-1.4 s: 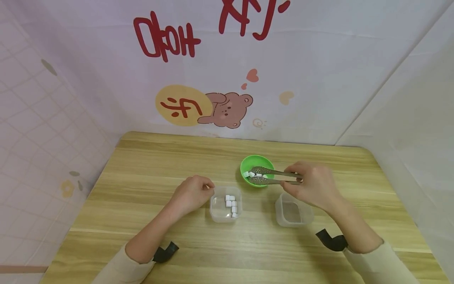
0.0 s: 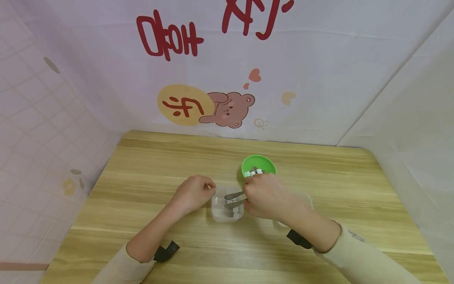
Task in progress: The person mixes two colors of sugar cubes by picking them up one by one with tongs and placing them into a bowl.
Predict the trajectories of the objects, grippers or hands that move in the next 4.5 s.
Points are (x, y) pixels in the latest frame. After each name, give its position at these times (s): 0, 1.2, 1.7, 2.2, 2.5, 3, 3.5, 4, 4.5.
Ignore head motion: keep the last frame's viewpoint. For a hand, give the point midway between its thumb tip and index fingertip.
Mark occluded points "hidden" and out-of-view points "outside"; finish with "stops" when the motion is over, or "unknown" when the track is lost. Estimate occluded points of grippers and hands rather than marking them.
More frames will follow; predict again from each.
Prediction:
metal tongs: (241, 198) (237, 202) (238, 201) (248, 193) (259, 176) (282, 163) (283, 162) (277, 167) (267, 173)
white sugar cube: hidden (231, 206) hidden hidden hidden hidden (260, 167) stops
right hand: (255, 201) (251, 204) (252, 201) (258, 195) (269, 180) (291, 166) (292, 168) (283, 173) (273, 178)

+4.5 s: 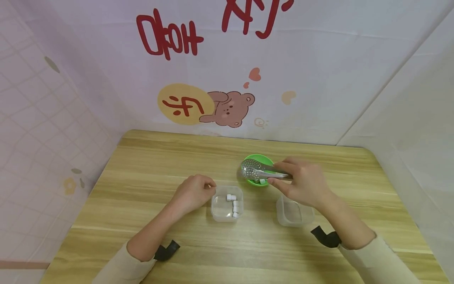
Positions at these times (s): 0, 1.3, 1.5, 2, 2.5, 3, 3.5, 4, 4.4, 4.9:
metal tongs: (267, 172) (239, 198) (235, 198) (234, 198) (236, 197) (244, 192) (274, 167) (287, 164) (287, 165) (275, 171)
white sugar cube: (229, 196) (229, 196) (229, 196) (228, 198) (228, 198) (240, 190) (253, 181) (267, 171) stops
right hand: (273, 177) (253, 199) (251, 201) (251, 203) (252, 202) (257, 197) (285, 173) (296, 168) (294, 169) (283, 174)

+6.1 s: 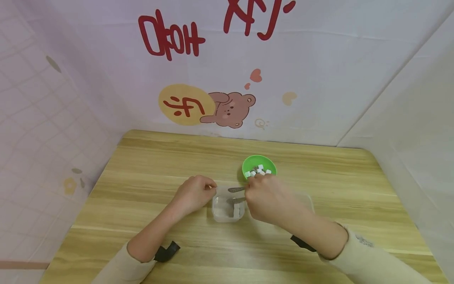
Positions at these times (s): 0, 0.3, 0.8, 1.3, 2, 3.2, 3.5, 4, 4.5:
metal tongs: (243, 194) (235, 197) (233, 198) (239, 196) (261, 173) (274, 166) (269, 173) (255, 184) (244, 197)
right hand: (260, 198) (253, 202) (250, 199) (254, 199) (269, 178) (281, 170) (274, 176) (262, 187) (256, 198)

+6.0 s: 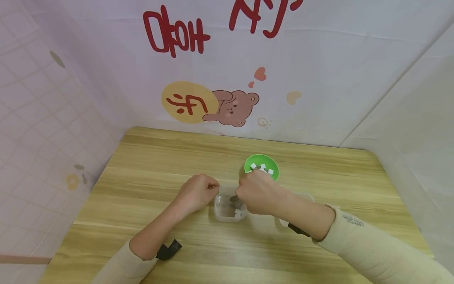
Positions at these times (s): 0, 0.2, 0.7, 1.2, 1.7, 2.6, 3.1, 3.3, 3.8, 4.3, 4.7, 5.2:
metal tongs: (238, 200) (241, 196) (253, 186) (276, 171) (289, 165) (280, 171) (271, 179) (262, 185) (251, 196) (239, 204) (238, 204) (236, 205)
right hand: (256, 196) (259, 196) (265, 190) (285, 175) (296, 171) (290, 174) (277, 183) (270, 188) (264, 199) (256, 202) (253, 198) (249, 201)

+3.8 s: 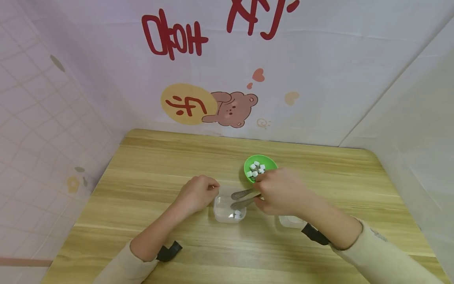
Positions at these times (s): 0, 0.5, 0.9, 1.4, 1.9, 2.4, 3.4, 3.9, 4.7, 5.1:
metal tongs: (250, 196) (239, 204) (238, 204) (235, 205) (242, 198) (258, 185) (286, 164) (282, 164) (258, 189) (248, 196)
right hand: (263, 199) (255, 202) (253, 198) (248, 201) (259, 196) (266, 187) (294, 166) (290, 167) (266, 190) (264, 196)

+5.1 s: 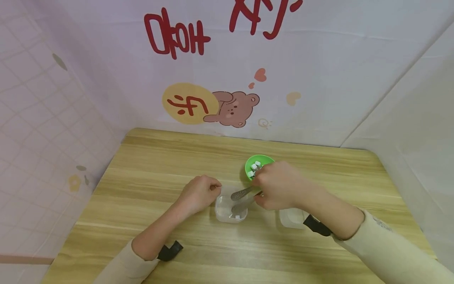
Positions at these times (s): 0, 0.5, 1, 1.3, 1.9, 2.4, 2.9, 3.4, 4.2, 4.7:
metal tongs: (250, 196) (241, 200) (240, 204) (240, 204) (253, 192) (277, 167) (286, 164) (308, 165) (314, 182) (312, 186)
right hand: (265, 196) (257, 198) (256, 201) (256, 200) (264, 195) (286, 173) (294, 168) (315, 171) (320, 187) (320, 193)

